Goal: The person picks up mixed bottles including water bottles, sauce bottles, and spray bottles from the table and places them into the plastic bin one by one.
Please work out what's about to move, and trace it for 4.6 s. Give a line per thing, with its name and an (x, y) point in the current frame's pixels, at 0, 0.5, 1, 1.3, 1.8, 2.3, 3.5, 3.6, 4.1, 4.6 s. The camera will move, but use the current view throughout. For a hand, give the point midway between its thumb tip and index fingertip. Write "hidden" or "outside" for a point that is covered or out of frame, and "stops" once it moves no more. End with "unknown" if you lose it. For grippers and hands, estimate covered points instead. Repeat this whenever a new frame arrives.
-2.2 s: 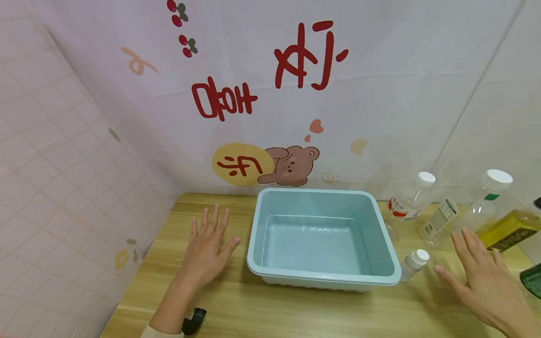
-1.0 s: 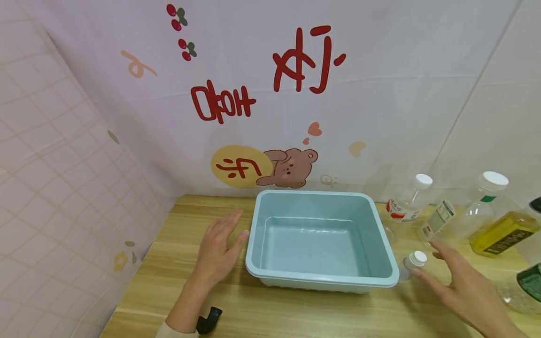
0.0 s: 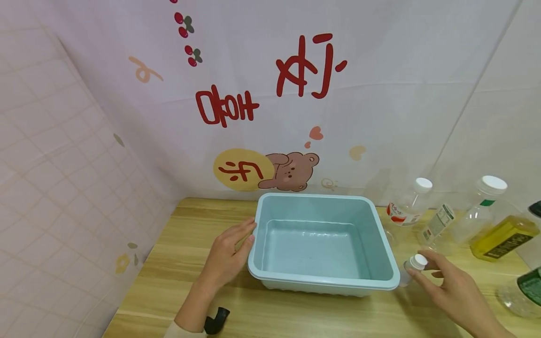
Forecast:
small clear bottle with white cap: (412, 269) (412, 268) (413, 268) (418, 263) (430, 249) (429, 232) (388, 201) (382, 199) (360, 195) (334, 190)
right hand: (416, 264) (414, 265) (419, 263) (428, 255) (444, 240) (441, 224) (395, 190) (390, 189) (365, 182) (337, 177)

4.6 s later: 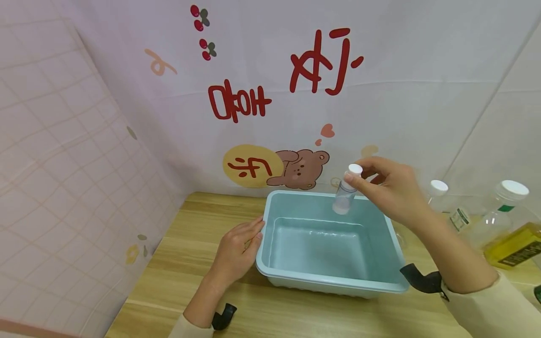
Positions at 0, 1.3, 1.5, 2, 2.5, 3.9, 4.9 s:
small clear bottle with white cap: (347, 190) (300, 197) (296, 203) (289, 214) (289, 220) (289, 227) (290, 227)
right hand: (350, 176) (298, 188) (293, 195) (286, 207) (287, 215) (291, 219) (312, 186)

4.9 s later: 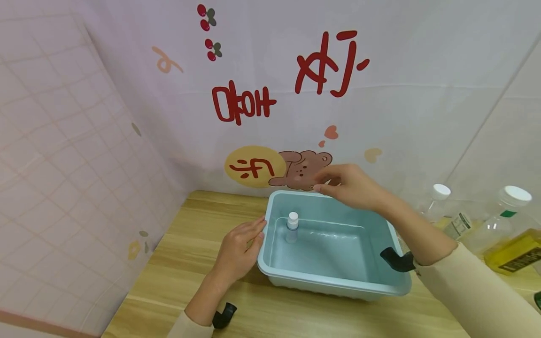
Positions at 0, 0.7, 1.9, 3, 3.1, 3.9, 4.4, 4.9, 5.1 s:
water bottle with red and white label: (428, 207) (428, 207) (428, 207) (424, 218) (424, 218) (421, 216) (432, 207) (441, 193) (447, 187)
right hand: (316, 188) (357, 189) (428, 185) (436, 195) (436, 196) (432, 201) (444, 191) (467, 172) (476, 164)

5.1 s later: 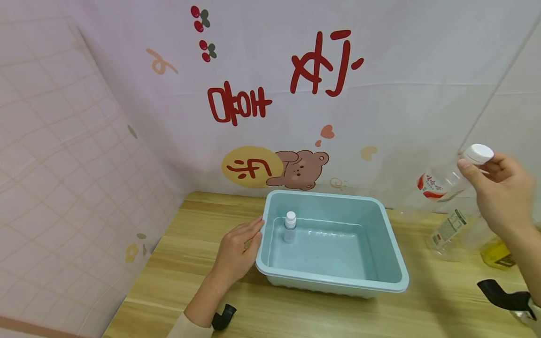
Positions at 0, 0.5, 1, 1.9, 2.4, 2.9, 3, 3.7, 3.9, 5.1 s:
water bottle with red and white label: (437, 186) (445, 176) (438, 170) (399, 167) (374, 170) (351, 177) (346, 180) (327, 198) (323, 204) (319, 222)
right hand: (470, 161) (481, 146) (481, 137) (435, 133) (403, 135) (371, 143) (364, 146) (334, 171) (328, 177) (321, 201)

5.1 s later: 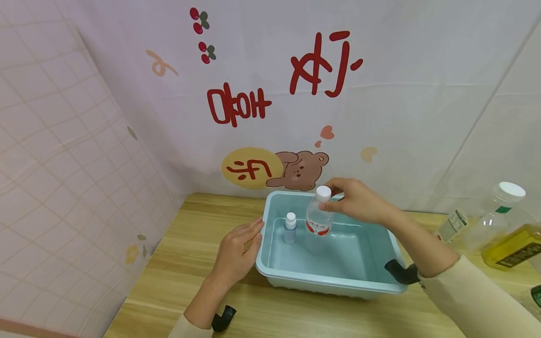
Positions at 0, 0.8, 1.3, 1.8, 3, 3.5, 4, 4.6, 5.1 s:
right hand: (320, 202) (323, 199) (329, 196) (353, 189) (436, 190) (484, 178) (523, 178) (517, 190) (506, 193)

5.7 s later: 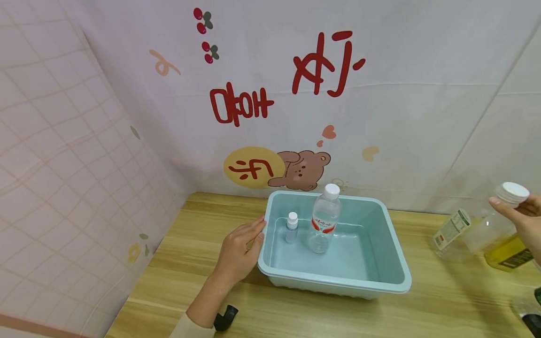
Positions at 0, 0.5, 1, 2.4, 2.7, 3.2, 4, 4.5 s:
tall clear bottle with green and white label: (473, 225) (473, 226) (475, 223) (481, 204) (479, 199) (474, 188) (461, 163) (439, 166)
right hand: (506, 195) (505, 197) (510, 193) (517, 170) (516, 166) unknown

